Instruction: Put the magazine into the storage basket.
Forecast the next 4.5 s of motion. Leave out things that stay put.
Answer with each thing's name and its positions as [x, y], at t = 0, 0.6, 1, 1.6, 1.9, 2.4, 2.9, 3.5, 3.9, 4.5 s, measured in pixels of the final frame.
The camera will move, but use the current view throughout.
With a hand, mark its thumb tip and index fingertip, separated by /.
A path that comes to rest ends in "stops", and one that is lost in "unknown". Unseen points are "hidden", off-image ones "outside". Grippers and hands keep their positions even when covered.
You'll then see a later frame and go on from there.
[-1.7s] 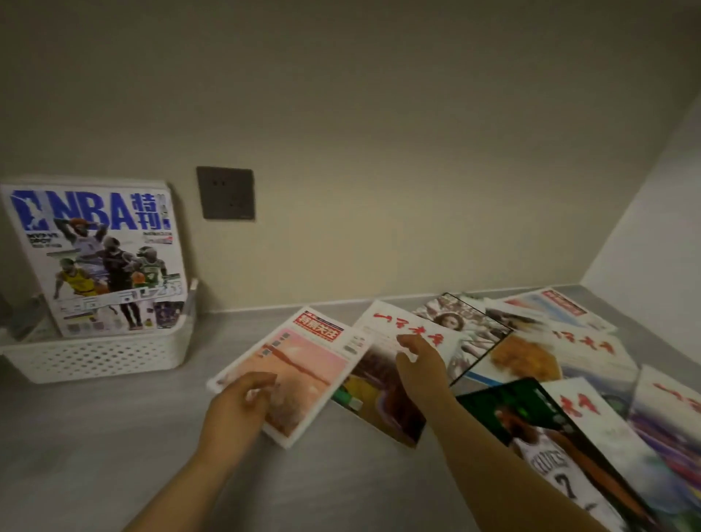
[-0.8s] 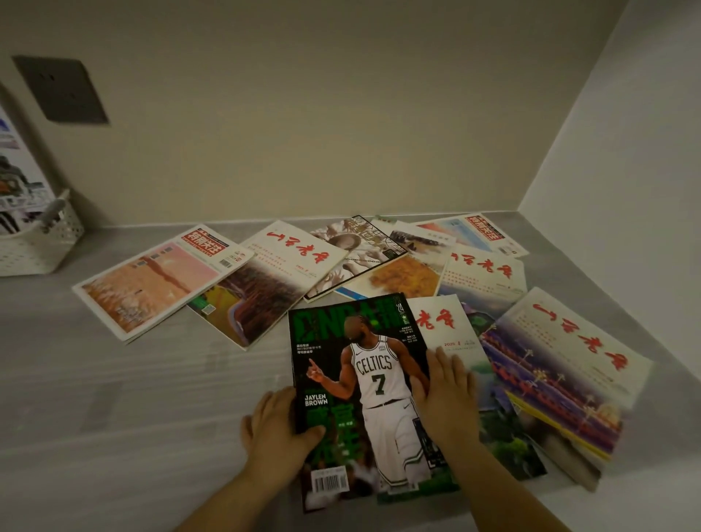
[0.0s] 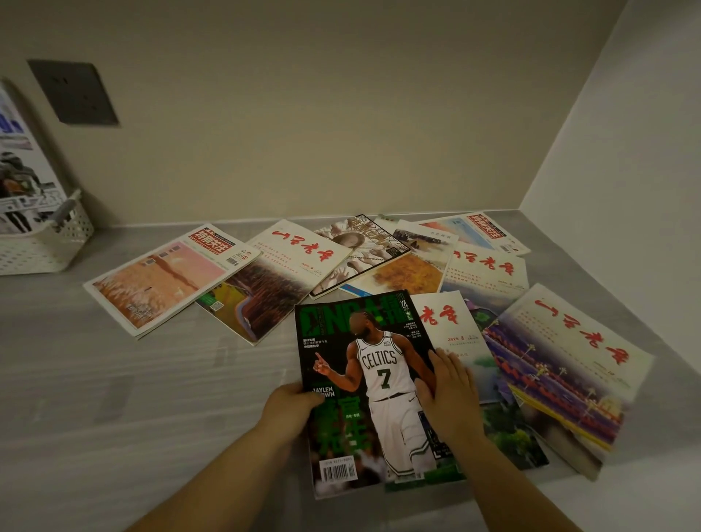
black and green NBA magazine: [375, 387] [382, 364] [276, 302] outside outside outside outside outside outside outside
left hand: [319, 400]/[325, 391] [321, 389]/[332, 378] [198, 336]/[210, 320] outside outside outside outside outside outside [297, 351]/[300, 334]
right hand: [415, 372]/[429, 343] [430, 337]/[443, 326] [335, 283]/[324, 269] outside outside [14, 159]/[21, 158] [27, 151]/[30, 141] outside/[1, 135] [89, 203]/[86, 198] [395, 315]/[392, 311]

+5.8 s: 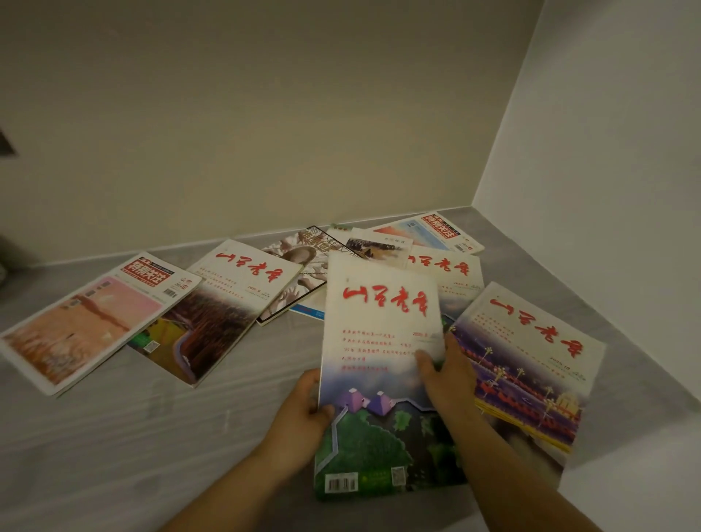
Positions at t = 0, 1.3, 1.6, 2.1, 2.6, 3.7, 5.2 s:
white magazine with green landscape cover: [386, 373] outside outside outside outside hidden hidden
white magazine with purple night scene cover: [524, 373] [524, 373] [524, 373] [524, 373] [524, 373] [524, 373] [472, 320]
left hand: [330, 402]/[343, 376] outside outside outside outside [239, 380]/[257, 374] [395, 316]/[407, 306]
right hand: [417, 348]/[439, 333] outside outside outside outside [363, 333]/[360, 327] [519, 345]/[529, 333]

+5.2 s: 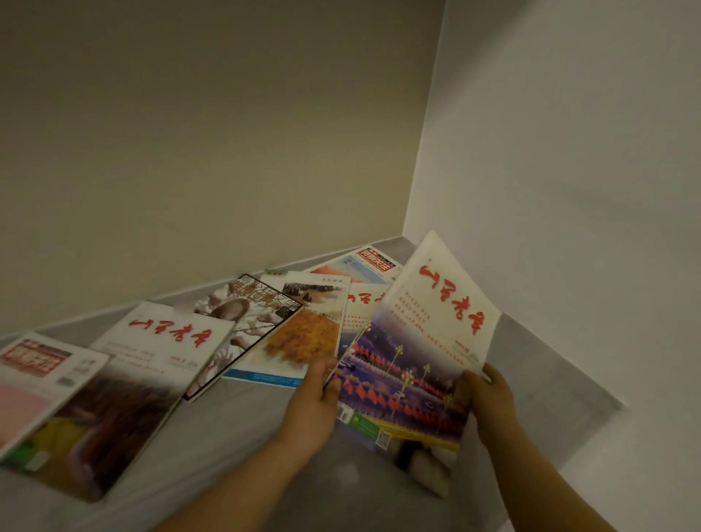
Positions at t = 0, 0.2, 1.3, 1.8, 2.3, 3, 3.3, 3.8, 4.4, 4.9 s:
white magazine with purple night scene cover: [414, 356] [327, 341] outside outside outside outside stops
small magazine with pink cover: [33, 389] [33, 389] [33, 389] [33, 389] [33, 389] [33, 389] [33, 389] [8, 432] outside outside
left hand: [335, 372]/[346, 360] [240, 372]/[248, 360] outside outside outside outside outside outside outside outside
right hand: [460, 377]/[468, 362] [398, 352]/[398, 339] outside outside outside outside outside outside/[5, 418] outside outside

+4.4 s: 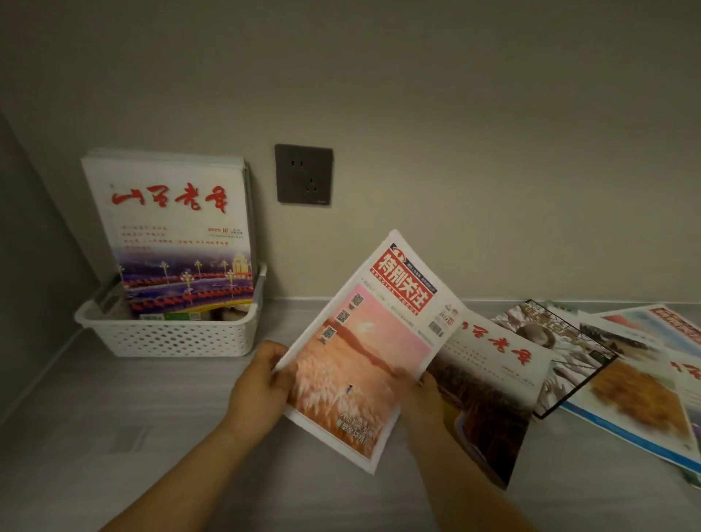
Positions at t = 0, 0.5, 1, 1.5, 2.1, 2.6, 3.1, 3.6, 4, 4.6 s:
small magazine with pink cover: [367, 349] [239, 266] [157, 223] [188, 260] [194, 258] [192, 257] [177, 254] stops
white magazine with autumn forest cover: [493, 389] [493, 389] [493, 389] [493, 389] [493, 389] [493, 389] [493, 389] [458, 384] [457, 385] [422, 327]
left hand: [288, 358]/[293, 362] [146, 280]/[151, 263] [79, 257]/[80, 250] [114, 271]/[117, 268] [130, 248]/[127, 231] [130, 242]/[129, 233] [209, 323]/[219, 317] [399, 404]/[389, 378] [400, 381]/[393, 380] [327, 357]/[332, 353]
right hand: [387, 372]/[399, 363] [282, 287]/[272, 278] [201, 233]/[199, 233] [224, 270]/[209, 270] [218, 274]/[235, 245] [219, 275]/[226, 251] [331, 337]/[344, 310] [487, 418]/[512, 390] [490, 423]/[508, 392] [462, 366]/[460, 338]

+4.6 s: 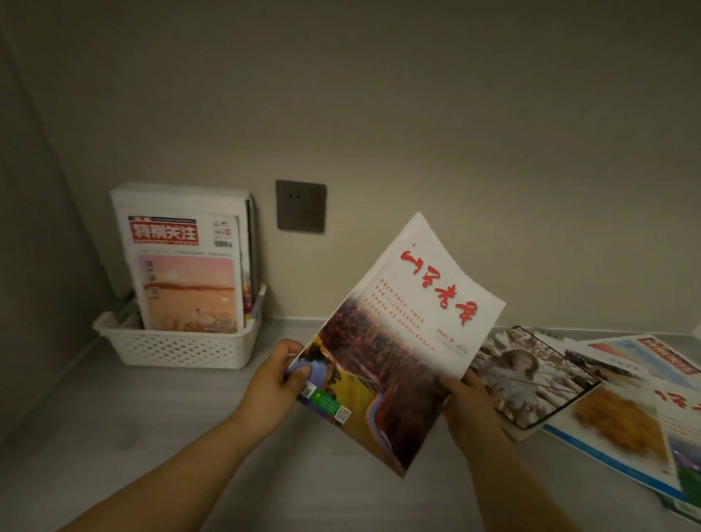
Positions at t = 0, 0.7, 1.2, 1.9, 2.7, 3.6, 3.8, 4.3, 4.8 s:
white magazine with autumn forest cover: [396, 342] [218, 217] [226, 281] [224, 284] [201, 275] stops
magazine with girl and reaching hands cover: [528, 378] [528, 378] [528, 378] [528, 378] [528, 378] [528, 378] [504, 380] [509, 384] [517, 331]
left hand: [306, 365]/[308, 359] [90, 244]/[95, 237] [119, 291]/[125, 289] [146, 249]/[141, 239] [218, 354]/[223, 350] [454, 383]/[447, 379] [473, 366]/[447, 351] [485, 384]/[471, 375] [465, 350]/[472, 348]
right hand: [433, 380]/[433, 355] [224, 235]/[220, 224] [230, 282]/[225, 281] [217, 259]/[236, 237] [366, 368]/[368, 356] [604, 464]/[619, 440] [604, 465]/[619, 441] [602, 465]/[619, 441] [598, 418]/[606, 404]

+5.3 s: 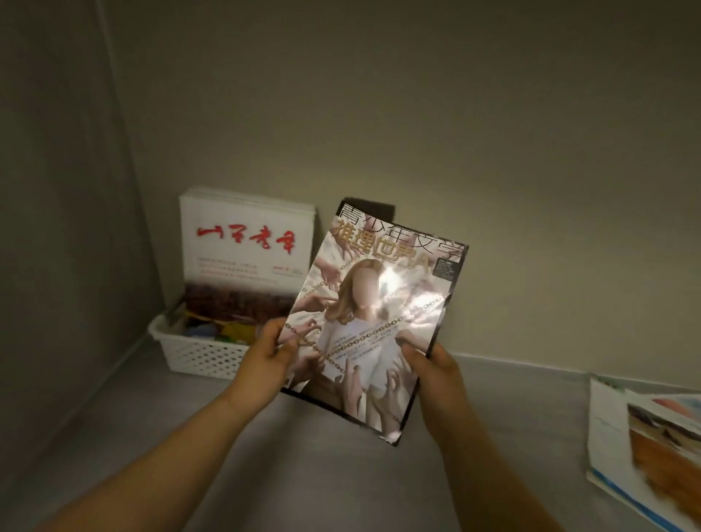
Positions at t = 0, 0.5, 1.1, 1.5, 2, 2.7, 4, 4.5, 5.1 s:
magazine with girl and reaching hands cover: [370, 318] [222, 235] [242, 288] [227, 286] [223, 284] [267, 294] stops
magazine with orange painting and blue stripe: [652, 461] [652, 461] [652, 461] [652, 461] [652, 461] [652, 461] [656, 468] [664, 487] [625, 466]
left hand: [294, 332]/[302, 318] [158, 265]/[163, 265] [182, 293]/[184, 294] [181, 289]/[177, 283] [184, 305]/[179, 279] [433, 484]/[453, 490] [616, 464]/[587, 453] [615, 477]/[592, 457] [565, 472]/[575, 464]
right hand: [398, 350]/[392, 339] [251, 274]/[254, 266] [268, 308]/[273, 302] [259, 309]/[258, 288] [276, 316]/[279, 292] [626, 525]/[614, 500] outside outside [667, 511]/[655, 502]

